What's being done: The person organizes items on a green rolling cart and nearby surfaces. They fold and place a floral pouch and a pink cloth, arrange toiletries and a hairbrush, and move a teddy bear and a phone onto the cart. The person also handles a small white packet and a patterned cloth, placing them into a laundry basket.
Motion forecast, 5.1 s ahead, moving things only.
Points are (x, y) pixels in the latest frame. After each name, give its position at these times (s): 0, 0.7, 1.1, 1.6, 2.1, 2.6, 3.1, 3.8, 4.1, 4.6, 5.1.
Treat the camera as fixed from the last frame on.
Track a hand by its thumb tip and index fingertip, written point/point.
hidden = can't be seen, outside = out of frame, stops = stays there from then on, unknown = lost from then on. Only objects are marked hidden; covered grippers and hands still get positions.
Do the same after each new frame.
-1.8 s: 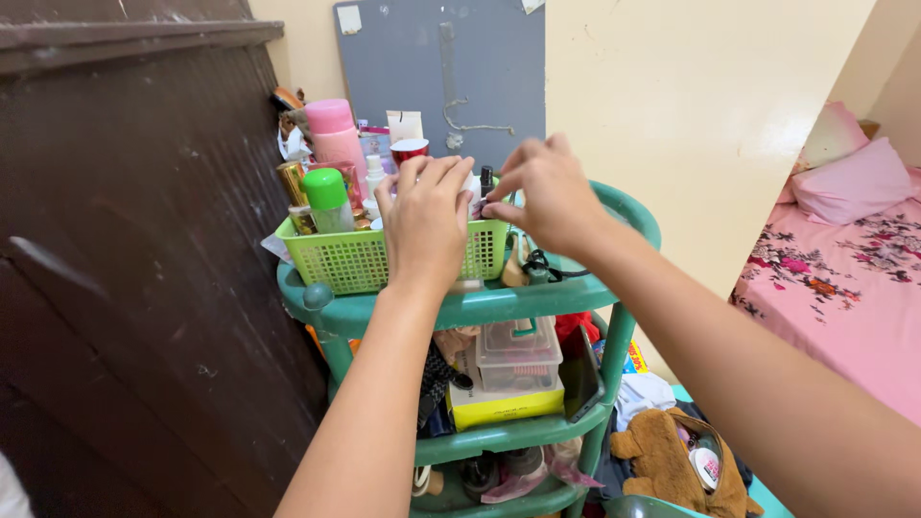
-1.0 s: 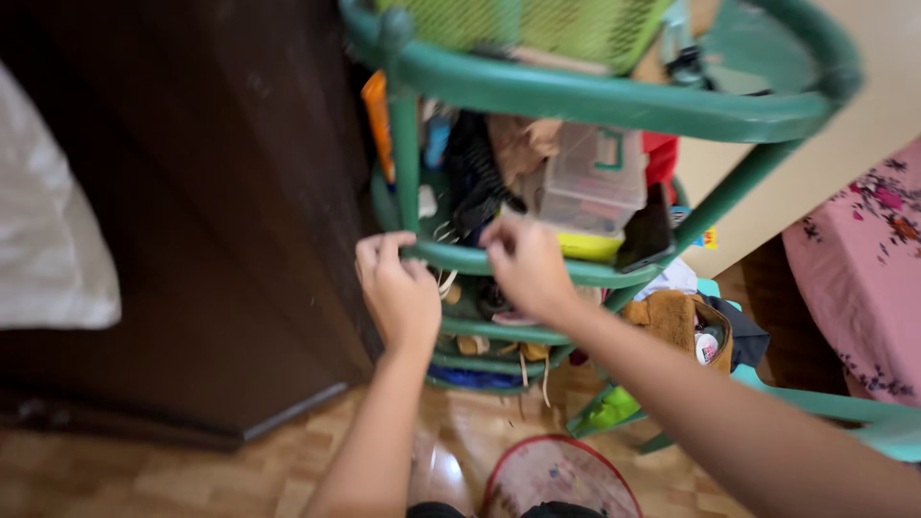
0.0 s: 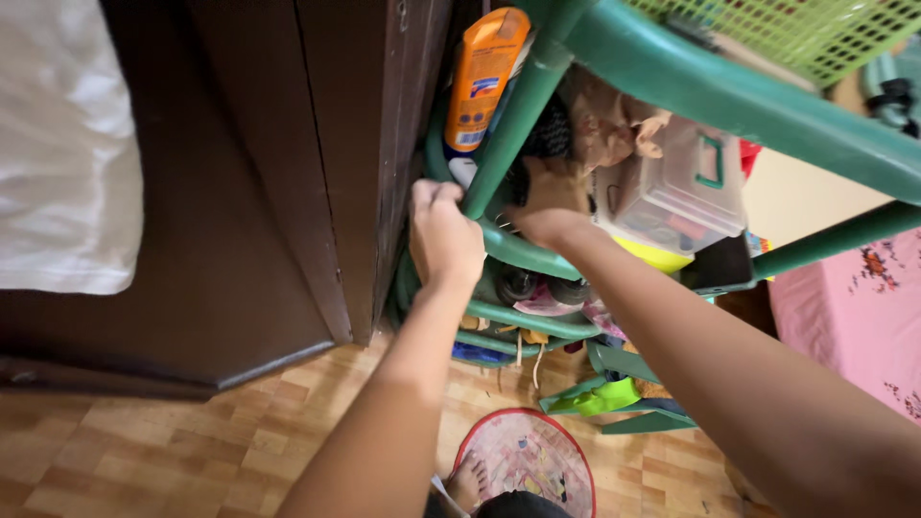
black and gray braided belt: (547, 134) (546, 157) (570, 253) (589, 266) (598, 246) (605, 251) (616, 230) (605, 228) (609, 223) (602, 221) (614, 235)
left hand: (459, 212)/(463, 192) (534, 194)/(529, 215) (539, 203)/(533, 205) (600, 268)/(608, 266) (597, 300)/(590, 300) (597, 219)/(617, 232) (518, 196)/(504, 189) (517, 177)/(511, 178) (523, 167)/(520, 161) (553, 191)/(529, 184) (536, 178)/(519, 169)
right hand: (507, 211)/(530, 157) (564, 195)/(588, 208) (605, 273)/(596, 277) (617, 235)/(596, 233) (656, 206)/(637, 191) (608, 259)/(608, 242) (626, 234)/(627, 227) (614, 226)/(614, 218) (619, 220)/(619, 214) (609, 221)/(607, 215) (621, 231)/(619, 225)

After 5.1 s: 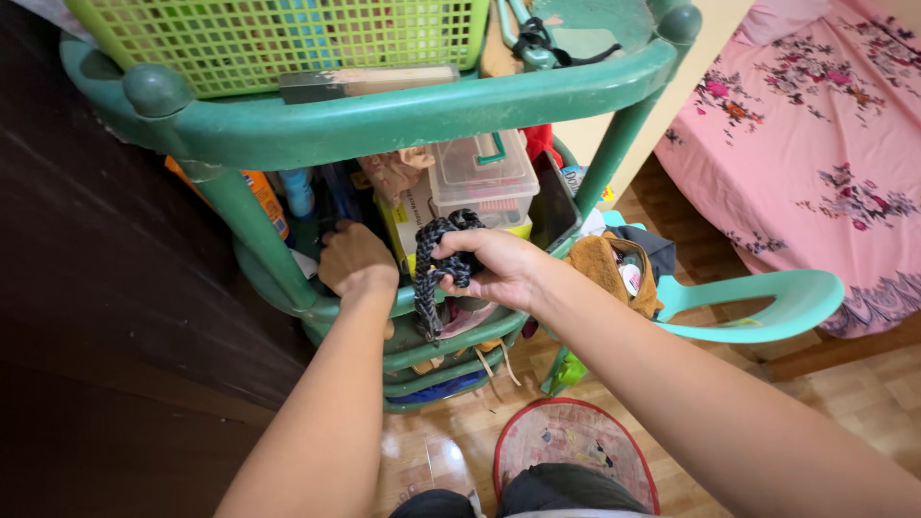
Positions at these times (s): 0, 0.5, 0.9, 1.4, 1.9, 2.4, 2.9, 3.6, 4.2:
black and gray braided belt: (442, 252) (403, 236) (320, 202) (317, 230) (315, 229) (335, 254) stops
clear plastic box with green handle: (482, 171) (482, 171) (482, 171) (482, 171) (482, 171) (472, 175) (448, 174) (441, 181) (464, 172)
yellow and white flat box: (417, 219) (417, 219) (417, 219) (417, 219) (417, 219) (483, 238) (469, 238) (467, 244) (428, 244)
left hand: (359, 234)/(342, 232) (373, 248)/(341, 225) (358, 301)/(339, 267) (380, 262)/(349, 246) (378, 273)/(343, 251) (425, 212)/(430, 215) (427, 223)/(417, 234) (426, 209)/(400, 228) (666, 184)/(663, 178)
right hand: (438, 249)/(438, 243) (399, 223)/(393, 214) (302, 196)/(311, 176) (342, 245)/(362, 244) (493, 189)/(504, 158) (484, 173)/(476, 163) (472, 157)/(476, 163) (469, 164)/(473, 186) (625, 150)/(609, 183)

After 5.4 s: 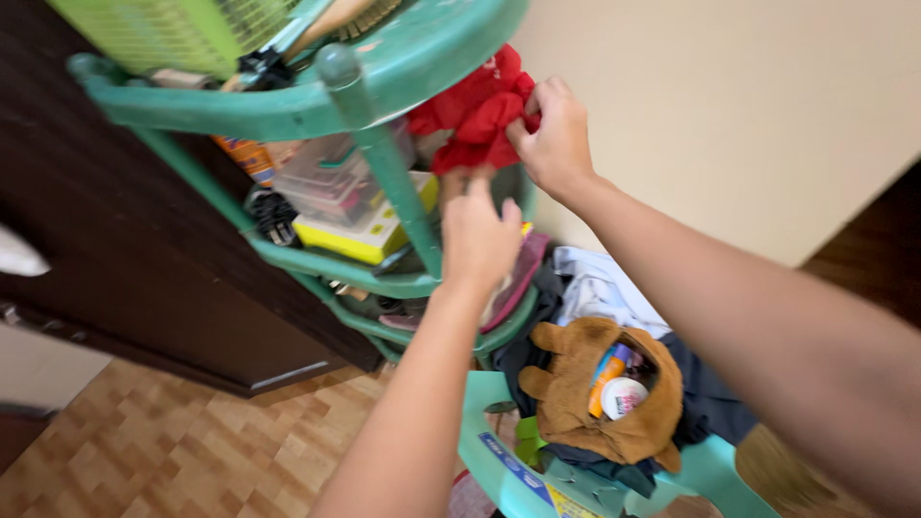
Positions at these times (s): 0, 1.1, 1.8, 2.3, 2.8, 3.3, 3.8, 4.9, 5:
red bag with white print: (479, 112) (607, 274) (283, 267) (245, 234) hidden hidden hidden hidden hidden
left hand: (515, 201)/(489, 164) (611, 245)/(601, 229) (267, 216)/(315, 224) (201, 201)/(235, 221) (243, 138)/(238, 104) (304, 125)/(307, 102) (307, 137)/(318, 129) (253, 252)/(233, 214) (263, 258)/(243, 221)
right hand: (523, 124)/(538, 121) (691, 240)/(650, 263) (316, 202)/(338, 216) (291, 190)/(290, 193) (299, 61)/(303, 81) (344, 79)/(367, 87) (370, 118)/(392, 110) (233, 251)/(241, 203) (250, 274)/(263, 239)

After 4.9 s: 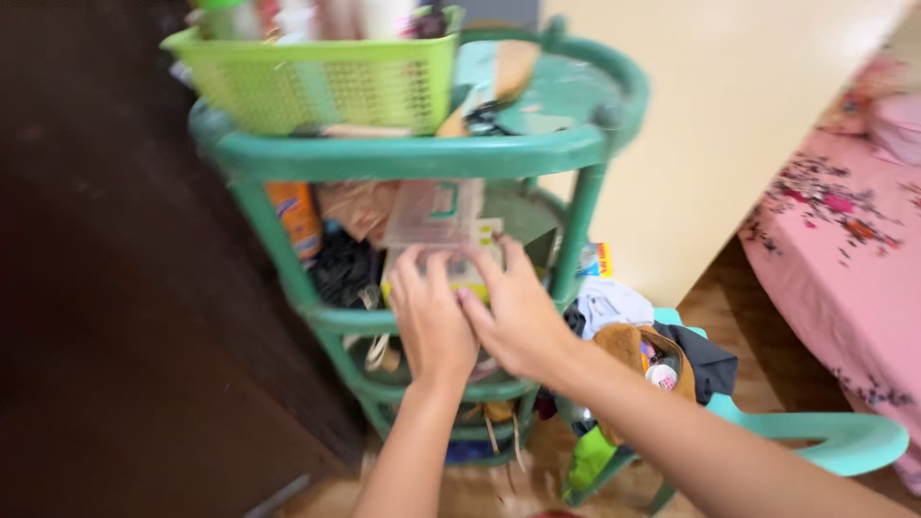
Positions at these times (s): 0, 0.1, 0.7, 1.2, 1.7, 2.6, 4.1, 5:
blue and pink Downy sachet: (593, 260) (593, 260) (593, 260) (593, 260) (593, 260) (593, 260) (668, 267) (399, 250)
left hand: (466, 297)/(452, 259) (472, 301)/(462, 264) (421, 300)/(417, 272) (478, 296)/(481, 277) (539, 315)/(528, 293) (499, 315)/(503, 305) (644, 280)/(627, 264) (351, 338)/(357, 325)
right hand: (466, 294)/(466, 246) (481, 316)/(482, 280) (446, 318)/(443, 306) (567, 283)/(555, 277) (552, 295)/(550, 315) (515, 294)/(529, 290) (700, 246)/(690, 240) (410, 256)/(410, 275)

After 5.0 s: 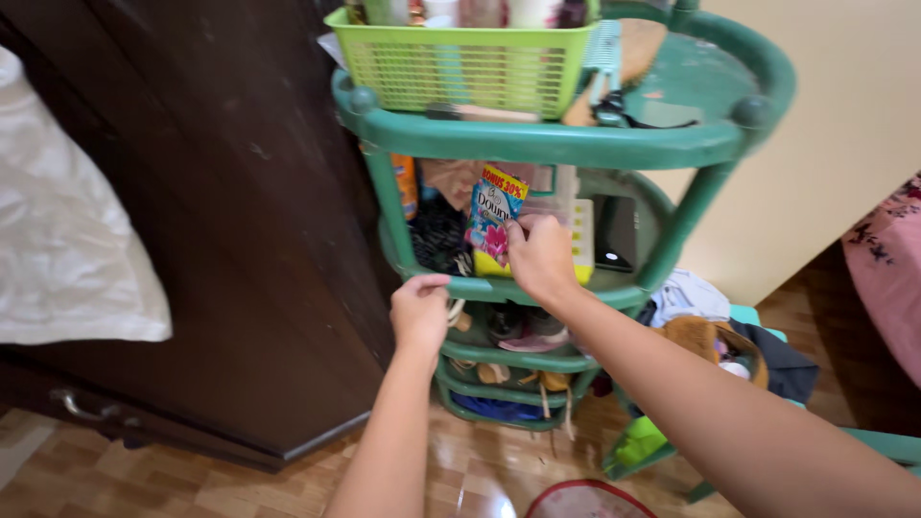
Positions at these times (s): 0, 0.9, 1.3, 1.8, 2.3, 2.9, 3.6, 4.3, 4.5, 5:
blue and pink Downy sachet: (495, 213) (463, 203) (465, 207) (469, 220) (467, 227) stops
brown plush bear pouch: (712, 350) (712, 350) (712, 350) (712, 350) (712, 350) (712, 350) (712, 350) (701, 373) (696, 374) (707, 369)
left hand: (442, 290)/(447, 280) (457, 249)/(469, 229) (461, 255)/(463, 245) (454, 257)/(448, 234) (434, 276)/(430, 245) (526, 352)/(526, 328) (715, 333)/(719, 321) (711, 318)/(703, 317) (707, 319)/(696, 315) (738, 328)/(740, 329)
right hand: (507, 220)/(503, 238) (464, 226)/(467, 243) (456, 235)/(472, 241) (463, 244)/(482, 251) (449, 244)/(475, 264) (551, 360)/(558, 369) (737, 352)/(732, 362) (722, 316)/(705, 309) (716, 320)/(698, 319) (703, 322)/(699, 325)

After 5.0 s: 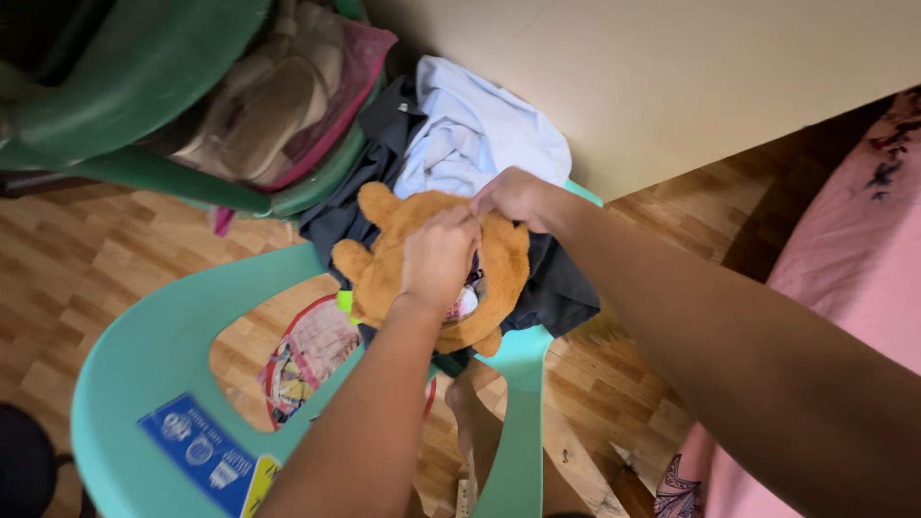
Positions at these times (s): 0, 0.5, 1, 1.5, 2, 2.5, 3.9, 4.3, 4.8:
black smartphone: outside outside outside outside outside outside (189, 127) outside outside
brown plush bear pouch: (437, 269) (442, 259) (459, 269) (510, 256) (569, 224) (358, 47) outside outside outside
left hand: (468, 241)/(469, 244) (417, 322)/(418, 319) (438, 260)/(426, 247) (493, 276)/(486, 271) (433, 174)/(343, 138) outside outside/(162, 54) outside/(18, 2) outside
right hand: (475, 205)/(473, 205) (491, 182)/(491, 188) (449, 242)/(476, 254) (480, 238)/(475, 259) (644, 224)/(599, 217) outside outside outside outside

